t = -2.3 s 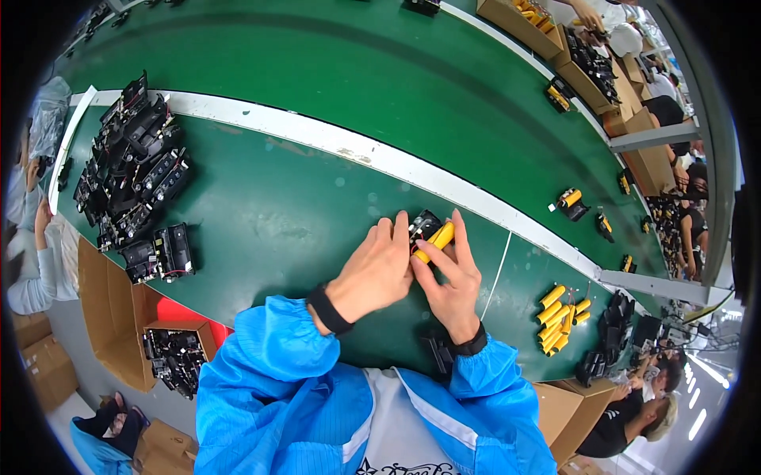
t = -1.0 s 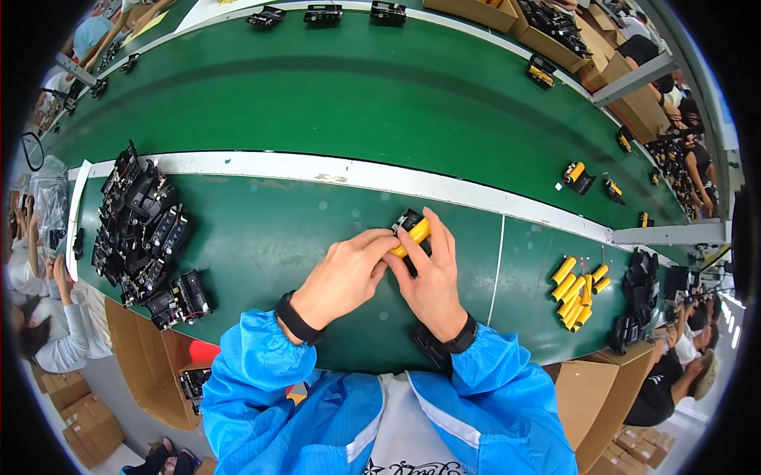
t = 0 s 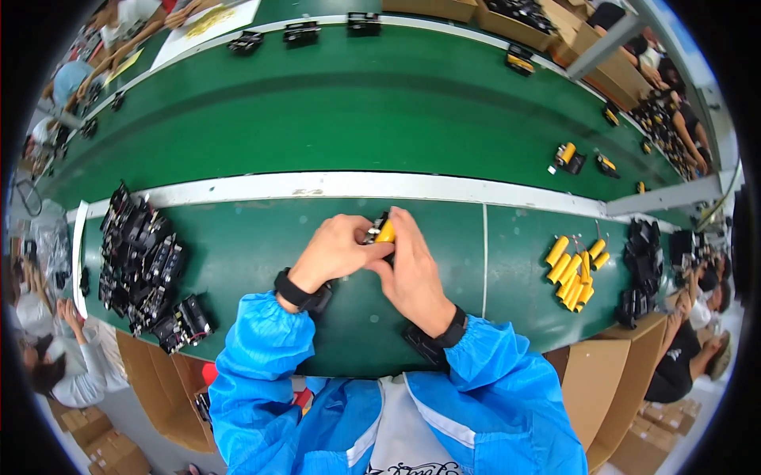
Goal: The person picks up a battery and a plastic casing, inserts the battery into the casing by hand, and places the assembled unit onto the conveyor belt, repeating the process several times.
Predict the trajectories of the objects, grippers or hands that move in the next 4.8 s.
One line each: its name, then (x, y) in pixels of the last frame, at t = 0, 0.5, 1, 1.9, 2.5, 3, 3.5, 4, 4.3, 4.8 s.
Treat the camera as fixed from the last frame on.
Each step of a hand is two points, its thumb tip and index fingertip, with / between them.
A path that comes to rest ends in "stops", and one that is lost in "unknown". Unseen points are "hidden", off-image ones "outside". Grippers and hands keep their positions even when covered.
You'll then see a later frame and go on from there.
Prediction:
black plastic casing: (380, 230) (439, 250) (471, 139) stops
yellow battery: (386, 233) (431, 237) (465, 131) stops
black plastic casing: (364, 24) (364, 24) (371, 26) (367, 250) (390, 253) (390, 246) (393, 241) (389, 238) (389, 234) (398, 247)
yellow battery: (556, 249) (541, 244) (526, 240) (473, 258) (450, 255) (428, 252) (428, 252) (418, 259) (412, 262) (402, 268)
left hand: (383, 246)/(369, 234) (391, 239)/(371, 229) (409, 46)/(395, 33) (349, 244)/(368, 224) (377, 272)/(350, 238) (374, 277)/(351, 234) (374, 276)/(352, 234) (371, 274)/(349, 233) (368, 276)/(353, 235) (373, 272)/(351, 234)
right hand: (378, 261)/(396, 214) (532, 240)/(556, 230) (519, 249)/(521, 231) (479, 220)/(456, 218) (398, 262)/(390, 265) (381, 255)/(378, 257) (376, 255)/(372, 257) (370, 253)/(366, 258) (372, 253)/(369, 255) (410, 278)/(410, 260)

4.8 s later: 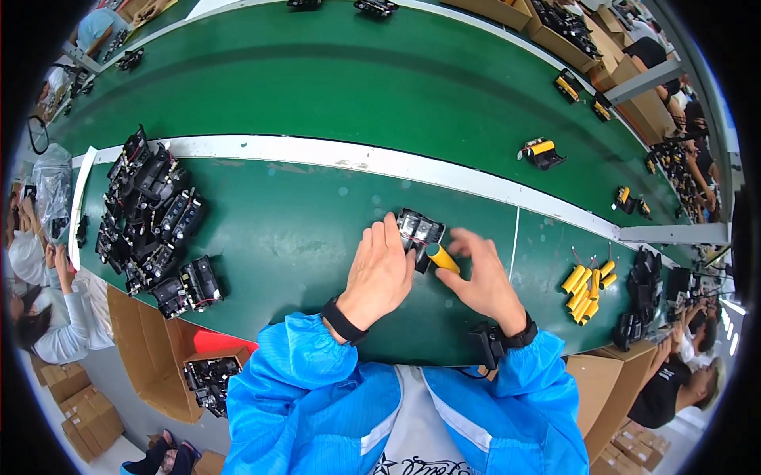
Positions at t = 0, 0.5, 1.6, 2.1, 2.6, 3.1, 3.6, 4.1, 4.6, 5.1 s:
black plastic casing: (420, 234) (424, 228) (422, 225) (423, 224) (445, 227) (434, 240) (445, 244) (514, 122) (518, 135) (518, 135)
yellow battery: (442, 258) (455, 233) (430, 229) (432, 224) (451, 229) (436, 237) (436, 231) (500, 113) (510, 128) (510, 128)
black plastic casing: (376, 7) (376, 7) (376, 7) (376, 7) (376, 7) (376, 7) (376, 7) (376, 7) (472, 25) (472, 249)
yellow battery: hidden hidden (576, 279) (576, 279) (576, 279) (576, 279) (576, 279) (557, 274) (535, 268) (487, 278)
left hand: (407, 257)/(391, 215) (414, 252)/(394, 213) (382, 263)/(396, 241) (404, 238)/(395, 224) (417, 233)/(415, 210) (403, 237)/(405, 214) (397, 232)/(386, 209) (466, 98)/(446, 85) (436, 32)/(452, 25) (416, 241)/(431, 235)
right hand: (443, 268)/(446, 250) (443, 251)/(446, 223) (407, 254)/(418, 225) (408, 251)/(420, 211) (401, 265)/(432, 216) (391, 276)/(418, 215) (465, 260)/(475, 228) (575, 254)/(576, 256) (550, 241)/(544, 241) (491, 240)/(484, 244)

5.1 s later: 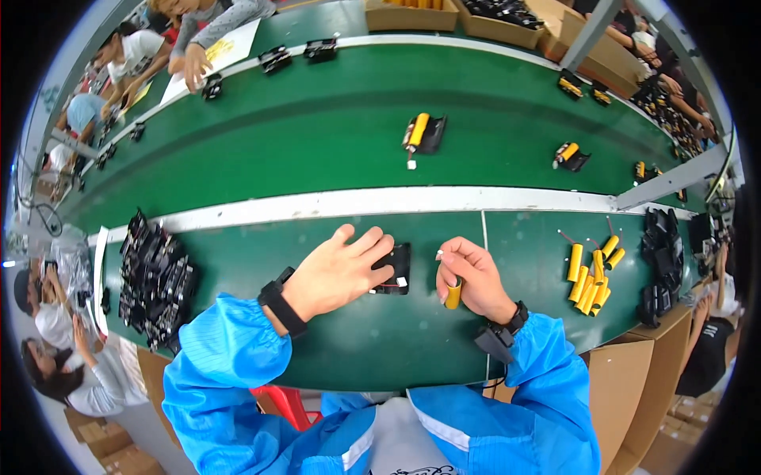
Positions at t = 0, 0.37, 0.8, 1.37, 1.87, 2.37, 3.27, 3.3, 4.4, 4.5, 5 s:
black plastic casing: (391, 268) (383, 263) (397, 260) (394, 258) (397, 256) (401, 256) (387, 248) (387, 248) (373, 259) stops
yellow battery: (453, 293) (435, 308) (426, 310) (419, 306) (425, 303) (417, 294) (377, 268) (377, 269) (376, 270) (370, 272) (375, 259)
left hand: (370, 271)/(384, 262) (372, 278)/(350, 254) (383, 282)/(366, 242) (384, 283)/(367, 242) (387, 281)/(373, 249) (389, 276)/(370, 244) (389, 278)/(372, 252) (387, 280)/(372, 251) (352, 286)/(363, 252) (361, 281)/(365, 246) (378, 262)/(366, 249)
right hand: (449, 253)/(443, 258) (441, 274)/(436, 277) (391, 266)/(392, 260) (386, 261)/(385, 257) (385, 256)/(386, 253) (426, 299)/(420, 281) (386, 276)/(384, 254) (386, 277)/(384, 255) (371, 281)/(377, 254) (369, 283)/(375, 251) (371, 280)/(380, 241)

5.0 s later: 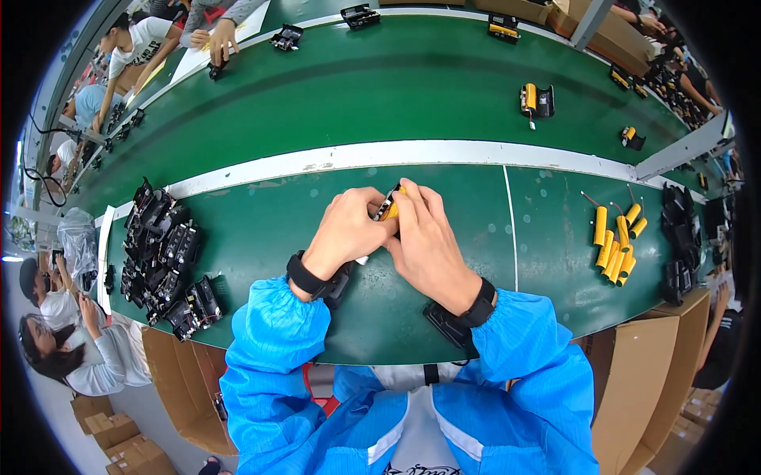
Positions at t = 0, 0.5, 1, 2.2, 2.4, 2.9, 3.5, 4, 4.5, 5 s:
black plastic casing: (388, 205) (392, 217) (411, 205) (476, 79) stops
yellow battery: (394, 204) (398, 211) (418, 201) (470, 71) stops
black plastic casing: (360, 17) (360, 17) (360, 17) (360, 17) outside (440, 53) (411, 231) (392, 229) (371, 220) (377, 209)
yellow battery: (601, 224) (601, 224) (601, 224) (566, 225) (565, 223) (556, 208) (457, 242) hidden hidden hidden
left hand: (395, 218)/(382, 206) (382, 242)/(368, 218) (387, 220)/(378, 195) (411, 50)/(400, 36) (396, 35)/(384, 23) (392, 92)/(403, 76) (418, 223)/(386, 211) (414, 239)/(394, 196) (412, 234)/(395, 194) (409, 235)/(401, 209)
right hand: (388, 238)/(397, 191) (390, 239)/(396, 198) (393, 243)/(391, 215) (576, 191)/(568, 202) (584, 189)/(574, 202) (570, 178)/(560, 188) (455, 189)/(446, 197) (429, 207)/(429, 200) (417, 214)/(415, 206) (417, 211)/(412, 205)

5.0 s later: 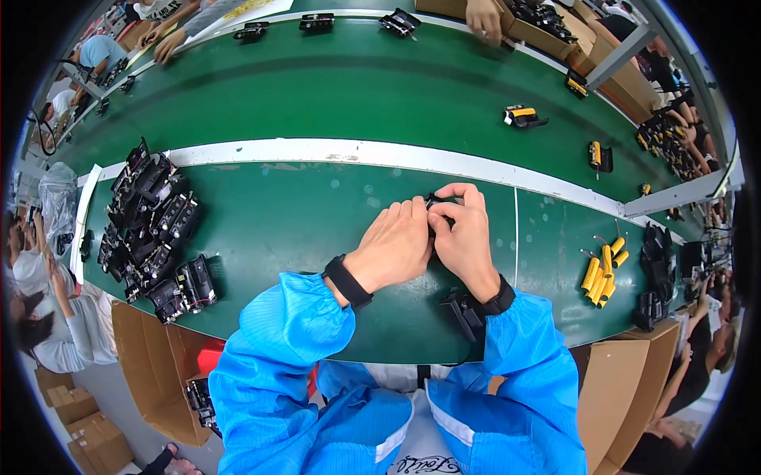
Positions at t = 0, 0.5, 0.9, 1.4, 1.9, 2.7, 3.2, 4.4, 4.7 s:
black plastic casing: (436, 211) (434, 219) (437, 220) (432, 208) (430, 210) (426, 211) (462, 218) (509, 124) (509, 124)
yellow battery: hidden (454, 237) (469, 217) (438, 222) (437, 222) (433, 207) (461, 214) (500, 117) (500, 117)
black plastic casing: (316, 23) (316, 23) (316, 23) (316, 23) (316, 23) (316, 23) (316, 23) (397, 21) (433, 36)
yellow battery: hidden hidden hidden hidden hidden hidden hidden (571, 266) (549, 248)
left hand: (422, 239)/(417, 212) (427, 234)/(413, 197) (430, 237)/(415, 202) (423, 237)/(411, 205) (394, 245)/(412, 213) (382, 230)/(398, 203) (418, 215)/(398, 208) (380, 31)/(379, 27) (394, 67)/(405, 54)
right hand: (433, 216)/(430, 211) (457, 240)/(455, 226) (473, 228)/(473, 206) (435, 235)/(438, 212) (423, 233)/(424, 214) (408, 234)/(420, 193) (448, 240)/(465, 204) (613, 244)/(606, 243) (567, 222)/(560, 217)

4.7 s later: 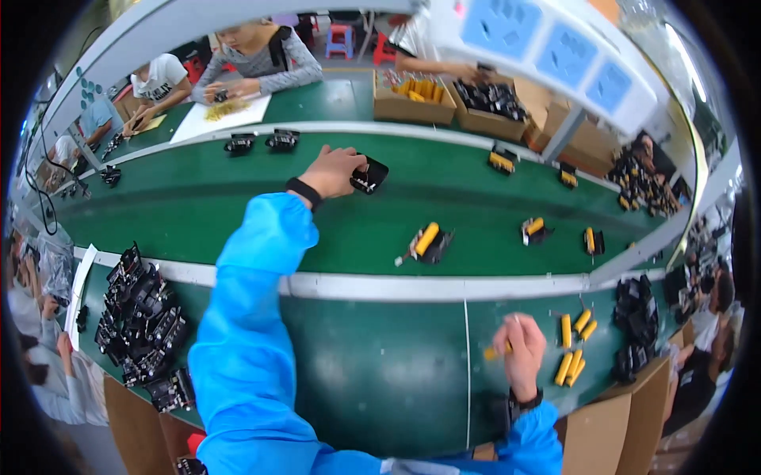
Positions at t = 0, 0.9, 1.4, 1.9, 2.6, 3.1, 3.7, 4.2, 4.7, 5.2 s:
black plastic casing: (367, 175) (363, 348) (365, 354) (358, 355) (359, 355) (358, 349) (364, 355) (363, 349) (362, 357) (357, 359)
yellow battery: (496, 350) (387, 363) (397, 376) (399, 376) (395, 376) (396, 358) (404, 336) (382, 340) (376, 342) (368, 341)
left hand: (348, 192)/(357, 177) (369, 340)/(353, 321) (368, 349)/(360, 317) (369, 347)/(360, 330) (369, 351)/(359, 336) (368, 343)/(352, 331) (373, 349)/(355, 340) (365, 356)/(351, 335) (347, 370)/(358, 344) (337, 366)/(348, 346)
right hand: (512, 323)/(506, 320) (377, 325)/(372, 328) (370, 333)/(369, 331) (373, 336)/(369, 333) (370, 335)/(366, 333) (396, 367)/(396, 355) (405, 346)/(401, 332) (367, 357)/(372, 335) (363, 360)/(367, 337) (355, 361)/(368, 334)

